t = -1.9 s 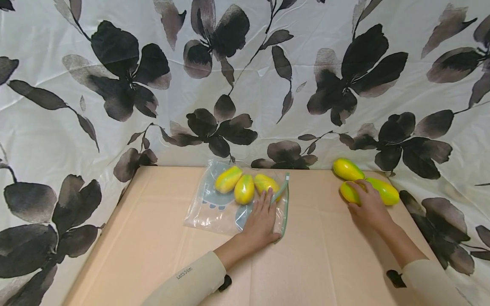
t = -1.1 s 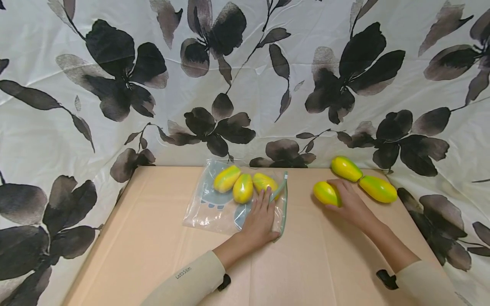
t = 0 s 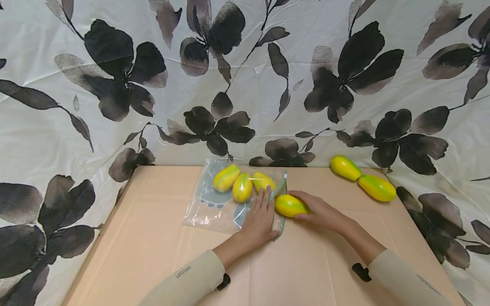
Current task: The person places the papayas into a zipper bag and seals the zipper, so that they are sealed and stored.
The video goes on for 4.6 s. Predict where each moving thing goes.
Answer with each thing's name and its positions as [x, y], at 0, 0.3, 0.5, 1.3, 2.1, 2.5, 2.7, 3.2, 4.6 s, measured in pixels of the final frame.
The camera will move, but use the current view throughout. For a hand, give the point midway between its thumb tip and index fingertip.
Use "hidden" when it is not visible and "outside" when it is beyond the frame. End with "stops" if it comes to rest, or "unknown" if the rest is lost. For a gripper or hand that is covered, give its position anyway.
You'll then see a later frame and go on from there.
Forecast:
yellow-green papaya: [290, 206] [288, 206] [286, 207] [279, 206] [265, 208] [255, 205] stops
right hand: [290, 206] [286, 208] [285, 207] [284, 207] [278, 207] [277, 202] [277, 202] [287, 199] [379, 172]

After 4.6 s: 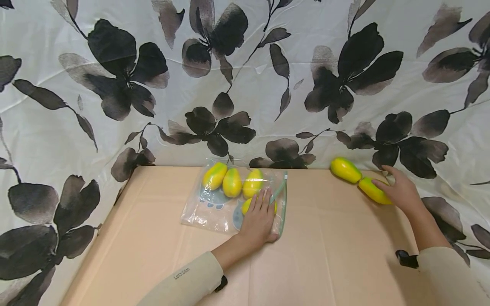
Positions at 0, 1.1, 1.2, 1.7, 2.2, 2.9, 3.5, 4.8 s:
yellow-green papaya: [376, 190] [374, 188] [374, 189] [370, 193] [345, 193] [315, 200] [298, 205] [285, 206]
right hand: [378, 172] [378, 187] [378, 187] [373, 192] [349, 194] [318, 201] [300, 205] [290, 204]

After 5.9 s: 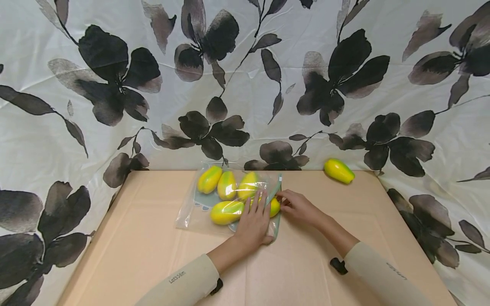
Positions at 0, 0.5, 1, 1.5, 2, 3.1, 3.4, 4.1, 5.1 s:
yellow-green papaya: [269, 207] [263, 204] [259, 201] stops
yellow-green papaya: [338, 171] [338, 171] [338, 171] [338, 171] [335, 168] [337, 170] [336, 173] [324, 183] [296, 199]
right hand: [275, 203] [277, 198] [280, 195] [309, 180] [335, 169] [343, 174] [342, 177] [328, 186] [298, 200]

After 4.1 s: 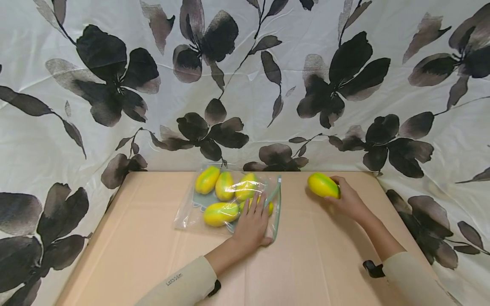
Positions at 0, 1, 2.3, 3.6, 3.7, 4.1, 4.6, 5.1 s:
yellow-green papaya: [324, 186] [295, 202] [284, 207] [269, 202] [269, 201] [265, 199] stops
right hand: [328, 188] [297, 202] [284, 207] [277, 200] [277, 199] [276, 197] [277, 194] [281, 186]

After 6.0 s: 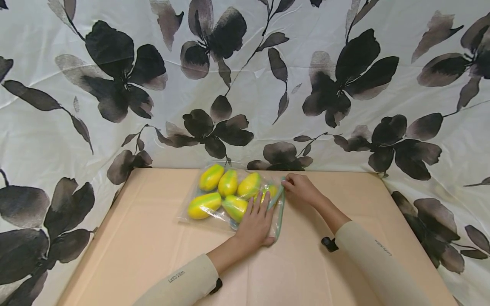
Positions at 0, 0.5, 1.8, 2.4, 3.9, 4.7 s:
left hand: [273, 223] [279, 222] [273, 167] [278, 169] [270, 156] [269, 156]
right hand: [281, 185] [282, 184] [280, 177] [279, 175] [279, 198] [283, 214]

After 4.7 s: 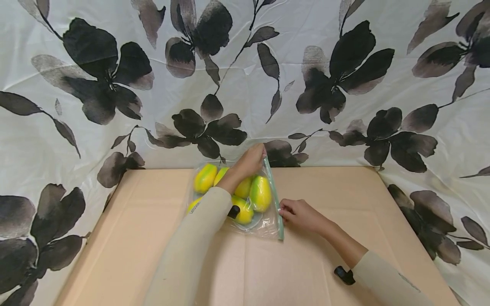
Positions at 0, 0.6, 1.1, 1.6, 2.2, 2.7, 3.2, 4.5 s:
clear zipper bag: [234, 198] [233, 197] [234, 199] [234, 200] [234, 200] [234, 200] [236, 200] [269, 197]
yellow-green papaya: [195, 205] [195, 205] [195, 205] [195, 205] [195, 205] [203, 216] [207, 217] [242, 209]
yellow-green papaya: [241, 210] [241, 210] [241, 210] [241, 210] [241, 210] [240, 211] [243, 211] [276, 207]
yellow-green papaya: [260, 193] [260, 193] [260, 193] [260, 193] [260, 193] [263, 195] [265, 195] [298, 194]
yellow-green papaya: [205, 178] [205, 178] [205, 178] [205, 178] [205, 178] [204, 184] [206, 184] [239, 178]
yellow-green papaya: [220, 176] [220, 176] [220, 176] [220, 176] [221, 181] [222, 186] [225, 186] [258, 181]
yellow-green papaya: [243, 187] [243, 187] [243, 187] [243, 187] [243, 187] [243, 183] [246, 183] [279, 180]
left hand: [263, 156] [260, 154] [260, 155] [261, 165] [236, 177] [201, 186] [201, 190] [232, 184]
right hand: [278, 216] [283, 231] [287, 236] [286, 223] [275, 189] [273, 193] [277, 194] [309, 189]

